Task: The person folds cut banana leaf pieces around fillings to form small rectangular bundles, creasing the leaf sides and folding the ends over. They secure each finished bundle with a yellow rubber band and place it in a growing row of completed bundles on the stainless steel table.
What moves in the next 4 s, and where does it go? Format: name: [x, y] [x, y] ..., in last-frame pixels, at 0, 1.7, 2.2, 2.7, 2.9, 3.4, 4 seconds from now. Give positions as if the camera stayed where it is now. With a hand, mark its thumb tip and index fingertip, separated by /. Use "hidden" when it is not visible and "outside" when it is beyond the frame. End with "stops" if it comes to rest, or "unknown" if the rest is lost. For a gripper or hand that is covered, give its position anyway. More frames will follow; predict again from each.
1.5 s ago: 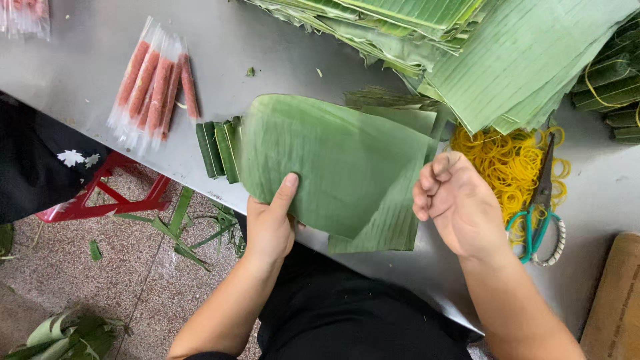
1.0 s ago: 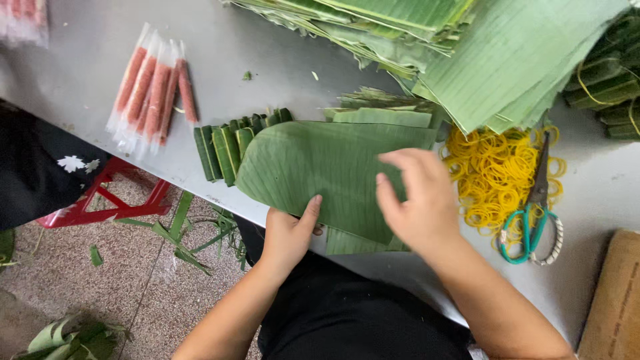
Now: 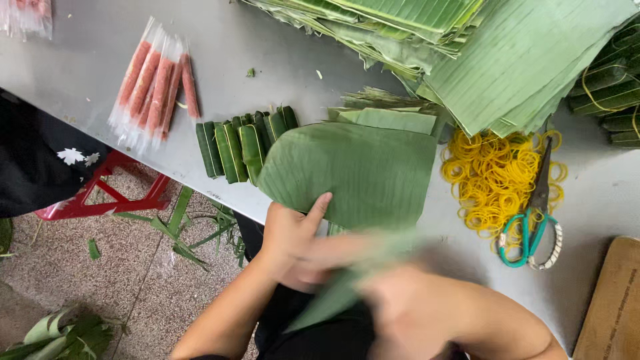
rounded banana leaf wrapper: [350, 172] [378, 175] stops
folded banana leaf scrap: [350, 280] [306, 192] [283, 170] [273, 162] [242, 125] hidden hidden
large banana leaf sheet: [420, 14] [420, 14] [385, 7] [359, 2] [350, 70] [240, 91] [282, 161]
left hand: [320, 210]/[304, 223] [302, 189]/[305, 150] [266, 185]/[298, 143] [251, 147]/[292, 127] [213, 125]/[273, 101] [209, 120]/[219, 104] [300, 214]/[308, 188]
right hand: [382, 312]/[353, 263] [337, 207]/[333, 200] unknown

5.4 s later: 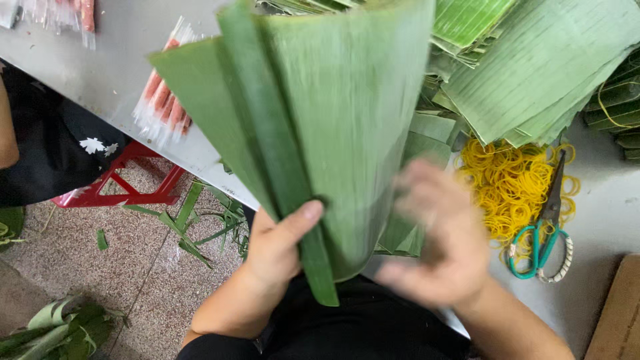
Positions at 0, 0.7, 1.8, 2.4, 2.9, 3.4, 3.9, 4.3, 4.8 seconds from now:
large banana leaf sheet: [345, 130] [313, 137] [555, 101] [537, 99] stops
long banana leaf strip: [275, 150] [186, 130] hidden [327, 162] [89, 273] [283, 166] [475, 176] [367, 246] [402, 214]
left hand: [316, 210]/[324, 175] [253, 168]/[251, 139] [539, 88]/[541, 8] [279, 125]/[305, 111] outside [292, 177]/[313, 180] [383, 222]/[409, 205] [379, 214]/[391, 215] [377, 258]/[380, 224]
right hand: [373, 271]/[395, 191] [377, 202]/[364, 167] outside [450, 205]/[460, 230] [307, 291]/[303, 255] [406, 219]/[435, 179] [449, 171]/[455, 155] [401, 261]/[404, 213] [426, 203]/[421, 190]

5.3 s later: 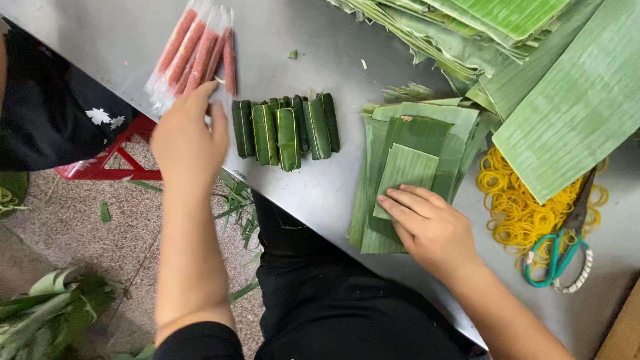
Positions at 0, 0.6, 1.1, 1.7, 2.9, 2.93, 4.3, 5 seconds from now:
rounded banana leaf wrapper: [445, 165] [445, 165] [445, 165] [445, 165] [445, 165] [445, 165] [412, 171] [413, 169]
long banana leaf strip: [418, 135] [420, 133] [421, 132] [418, 133] [414, 133] [415, 133] [414, 178] hidden
plastic-wrapped pink meat stick: [230, 62] [230, 62] [229, 48] [382, 193] hidden hidden hidden hidden
left hand: [215, 106]/[217, 87] [202, 127]/[202, 106] [236, 61]/[225, 51] [383, 201]/[391, 183] [393, 192]/[393, 182] [391, 198]/[392, 183] [394, 194]/[400, 170] [394, 201]/[399, 181]
right hand: [395, 217]/[382, 199] [402, 221]/[388, 198] [402, 223]/[388, 197] [422, 215]/[410, 196] [408, 207]/[411, 188] [408, 208]/[411, 188] [402, 222]/[406, 200] [410, 197]/[414, 173]

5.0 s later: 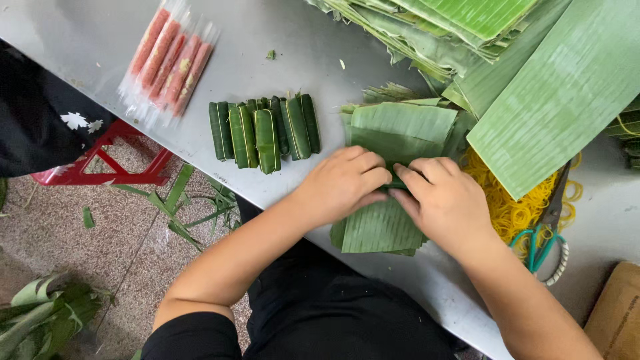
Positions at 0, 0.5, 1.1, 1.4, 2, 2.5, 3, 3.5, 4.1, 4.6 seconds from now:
rounded banana leaf wrapper: [396, 168] [395, 150] [393, 194] [386, 200] [391, 209] [389, 239] [399, 243] [403, 247] [403, 233] [383, 204]
yellow rubber band: hidden hidden hidden hidden hidden hidden hidden hidden [422, 206] [381, 208]
left hand: [379, 200]/[384, 179] [380, 165]/[388, 125] [388, 203]/[406, 175] [382, 210]/[395, 191] [384, 238]/[391, 182] [377, 233]/[409, 241] [375, 277]/[414, 213] [399, 278]/[405, 207] [384, 275]/[418, 193] [375, 249]/[373, 159]
right hand: [395, 195]/[399, 171] [402, 166]/[404, 136] [406, 209]/[408, 148] [400, 245]/[407, 195] [392, 242]/[394, 193] [386, 241]/[391, 225] [417, 216]/[402, 207] [445, 203]/[435, 191] [425, 220]/[425, 213] [396, 260]/[399, 258]

